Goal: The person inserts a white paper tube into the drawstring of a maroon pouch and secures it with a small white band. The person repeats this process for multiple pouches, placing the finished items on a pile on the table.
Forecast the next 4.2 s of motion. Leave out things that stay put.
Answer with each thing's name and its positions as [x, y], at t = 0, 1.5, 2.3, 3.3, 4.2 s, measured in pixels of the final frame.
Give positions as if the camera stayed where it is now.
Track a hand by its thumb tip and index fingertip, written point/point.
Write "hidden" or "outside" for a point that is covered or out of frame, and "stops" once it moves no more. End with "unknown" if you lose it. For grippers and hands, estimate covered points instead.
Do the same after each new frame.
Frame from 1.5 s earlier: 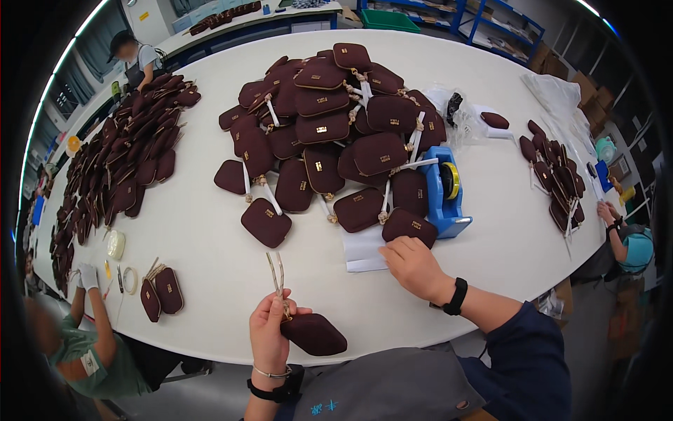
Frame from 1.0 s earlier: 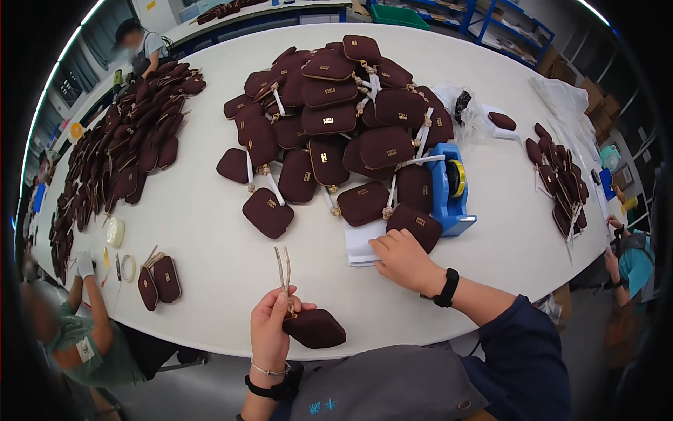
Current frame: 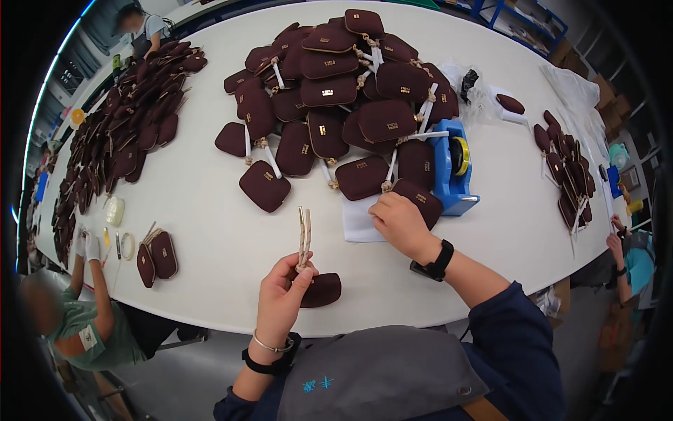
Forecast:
maroon pouch with drawstring: [321, 289] [351, 294] [363, 305] stops
white paper sheet: [362, 220] [399, 231] [392, 265] [399, 290] [391, 271]
left hand: [309, 269]/[312, 256] [350, 283]/[346, 272] [366, 295]/[366, 271] [365, 289]/[365, 281] [354, 285]/[360, 283]
right hand: [378, 216]/[374, 209] [410, 232]/[402, 221] [397, 262]/[386, 253] [398, 277]/[394, 272] [402, 275]/[395, 260]

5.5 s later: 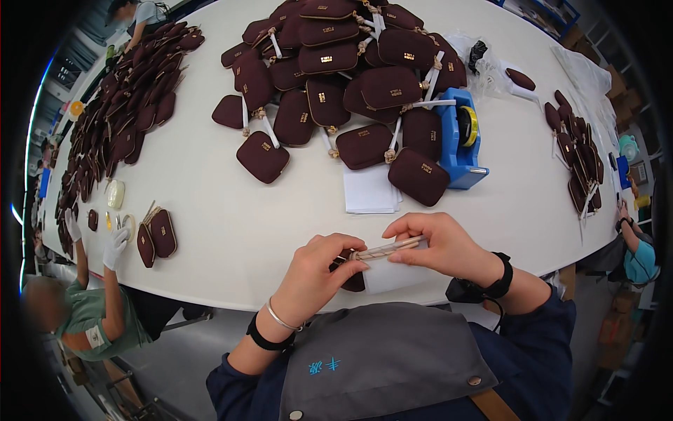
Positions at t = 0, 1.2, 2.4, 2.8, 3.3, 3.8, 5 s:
maroon pouch with drawstring: [353, 280] [355, 285] [361, 280] [344, 266] hidden hidden hidden
white paper sheet: [391, 265] [390, 261] [395, 263] [383, 245] [379, 244] [375, 231] [373, 244]
left hand: [361, 266]/[361, 245] [370, 267]/[372, 248] [368, 256]/[369, 255] [372, 263]/[370, 258] [364, 256]/[366, 257] [355, 247]/[355, 245] [356, 257]/[352, 261]
right hand: [395, 260]/[388, 238] [390, 264]/[389, 240] [406, 257]/[399, 252] [393, 251]/[397, 243] [390, 246]/[395, 249] [387, 241]/[392, 239] [398, 242]/[401, 248]

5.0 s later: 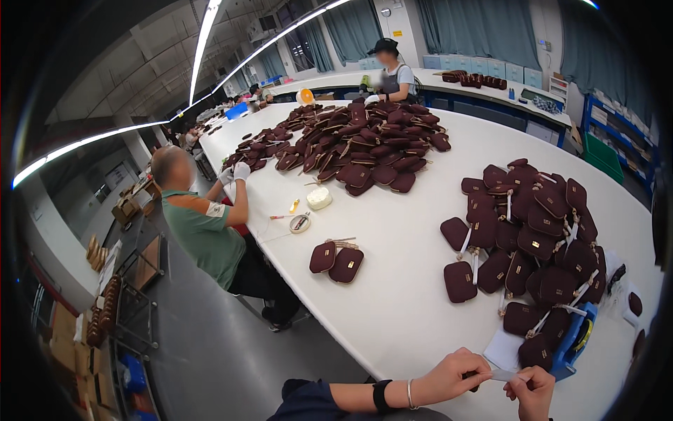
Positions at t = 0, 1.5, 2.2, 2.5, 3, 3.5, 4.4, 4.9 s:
white paper sheet: [502, 375] [478, 394] [467, 384] [472, 385] [486, 390] [486, 396] [489, 397] [500, 387]
left hand: [487, 377]/[482, 379] [474, 386]/[472, 389] [468, 382]/[464, 385] [472, 383]/[469, 385] [490, 386]/[484, 387] [493, 388]/[487, 389] [490, 390]/[489, 389] [494, 381]/[495, 381]
right hand: [514, 381]/[513, 385] [513, 386]/[515, 386] [577, 366]/[573, 369] [563, 380]/[561, 385] [518, 389]/[512, 384] [509, 387]/[509, 379] [501, 395]/[510, 384] [514, 387]/[516, 364]

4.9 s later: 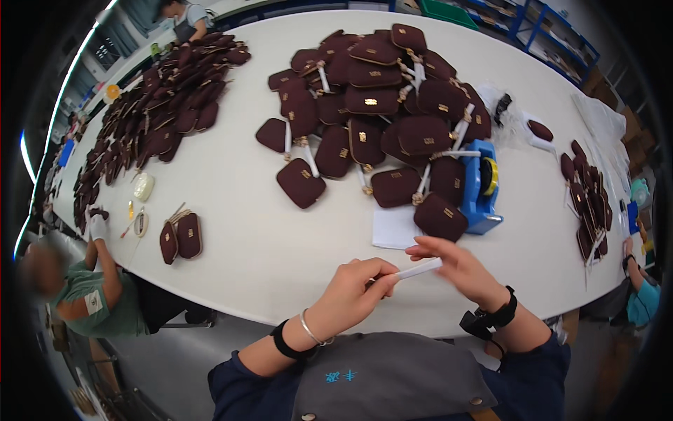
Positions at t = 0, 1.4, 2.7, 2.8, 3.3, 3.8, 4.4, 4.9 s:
white paper sheet: [417, 269] [376, 148] stops
maroon pouch with drawstring: [188, 235] [231, 249] [324, 309] [326, 309] [334, 309] [334, 321] [334, 316] [331, 316]
white paper sheet: [394, 225] [394, 225] [389, 230] [389, 230] [370, 253] [382, 277] [409, 251] [411, 250]
left hand: [395, 281]/[398, 279] [239, 227]/[225, 218] [317, 272]/[321, 266] [321, 272]/[324, 266] [349, 269]/[347, 273] [366, 280]/[363, 279] [355, 273]/[356, 255] [350, 274]/[348, 271]
right hand: [429, 272]/[415, 244] [404, 243]/[401, 228] [403, 250]/[398, 243] [404, 250]/[401, 246] [379, 273]/[382, 241] [390, 268]/[384, 268] [418, 250]/[415, 244] [424, 249]/[417, 241]

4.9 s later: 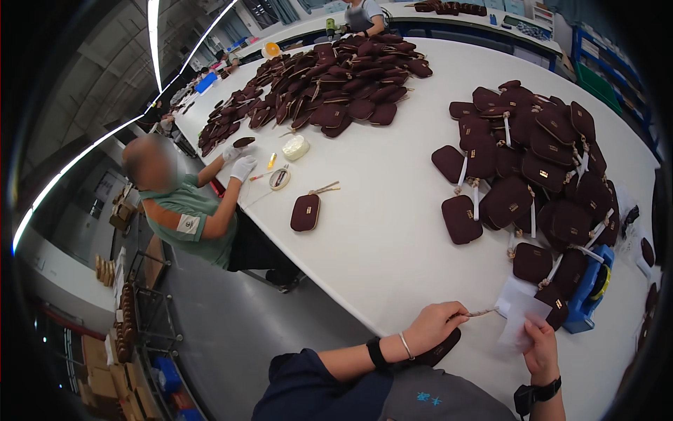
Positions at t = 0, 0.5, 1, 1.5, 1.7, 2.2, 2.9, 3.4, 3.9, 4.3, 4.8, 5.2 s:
maroon pouch with drawstring: [439, 348] [443, 350] [446, 354] [446, 353] [445, 353] [446, 355] [457, 352] [449, 351] [445, 351] [450, 350] stops
white paper sheet: [524, 321] [515, 320] [501, 327] [499, 332] [495, 337] [490, 350] [490, 354] [491, 334] [489, 351] [493, 352] stops
left hand: [466, 319]/[465, 316] [474, 320]/[474, 316] [476, 333]/[478, 329] [472, 333]/[475, 311] [474, 333]/[479, 318] [472, 334]/[475, 331] [467, 336]/[477, 335] [466, 334]/[473, 328] [473, 336]/[477, 325] [474, 341]/[480, 326] [476, 344]/[482, 326] [480, 341]/[483, 331]
right hand: [528, 325]/[527, 315] [520, 324]/[520, 320] [513, 321]/[504, 322] [512, 330]/[503, 325] [501, 338]/[497, 328] [509, 331]/[498, 331] [497, 345]/[495, 338] [498, 342]/[499, 332] [496, 343]/[494, 332] [500, 337]/[496, 334] [497, 343]/[498, 335] [496, 344]/[497, 337]

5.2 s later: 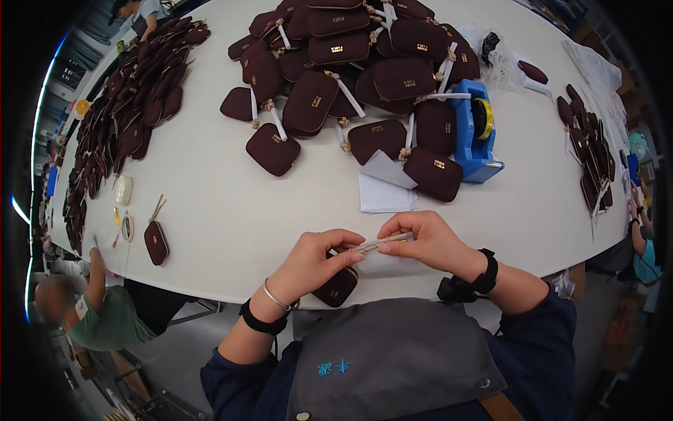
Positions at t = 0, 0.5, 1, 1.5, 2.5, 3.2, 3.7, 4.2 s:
white paper sheet: [385, 256] [384, 258] [383, 256] [383, 252] [382, 251] [388, 240] [386, 240] [383, 247]
left hand: [362, 259]/[361, 244] [361, 251]/[361, 238] [362, 249]/[362, 236] [364, 252]/[362, 230] [365, 240]/[364, 233] [373, 233]/[370, 230] [368, 234]/[366, 231] [369, 238]/[368, 238]
right hand: [383, 250]/[382, 241] [382, 244]/[381, 236] [383, 243]/[381, 234] [384, 240]/[384, 243] [385, 236]/[384, 236] [393, 229]/[393, 230] [404, 224]/[401, 227] [395, 239]/[390, 232]

